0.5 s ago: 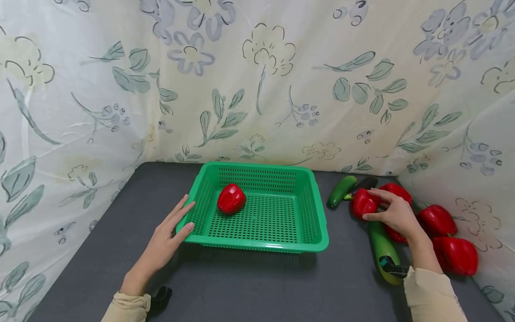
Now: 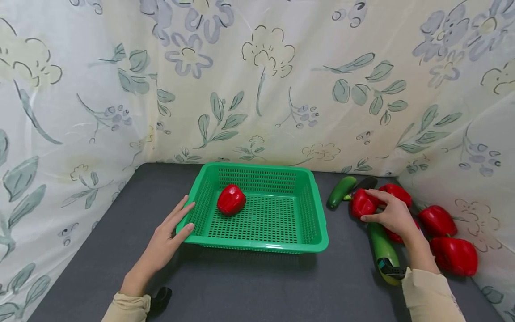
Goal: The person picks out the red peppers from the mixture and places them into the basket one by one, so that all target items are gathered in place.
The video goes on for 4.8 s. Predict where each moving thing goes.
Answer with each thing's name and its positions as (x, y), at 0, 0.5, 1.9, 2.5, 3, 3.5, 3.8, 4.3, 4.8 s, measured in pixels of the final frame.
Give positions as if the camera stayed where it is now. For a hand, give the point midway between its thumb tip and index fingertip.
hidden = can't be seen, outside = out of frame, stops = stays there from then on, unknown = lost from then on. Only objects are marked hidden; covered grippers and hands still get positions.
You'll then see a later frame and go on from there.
red bell pepper: (365, 205) (361, 205) (361, 200) (361, 200) (359, 200) (346, 189) (311, 195) (265, 207) (236, 212)
right hand: (367, 204) (365, 204) (367, 199) (369, 199) (367, 198) (355, 188) (320, 194) (271, 207) (239, 211)

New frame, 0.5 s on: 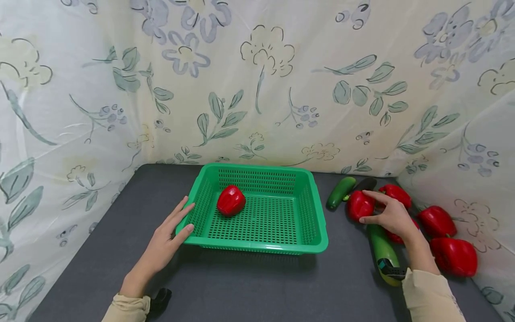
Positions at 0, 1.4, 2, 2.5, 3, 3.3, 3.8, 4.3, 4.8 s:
red bell pepper: (360, 207) (361, 202) (361, 202) (359, 202) (346, 192) (312, 198) (266, 211) (237, 216) (223, 217)
right hand: (364, 205) (366, 200) (369, 200) (367, 200) (355, 191) (320, 197) (271, 210) (239, 213) (224, 215)

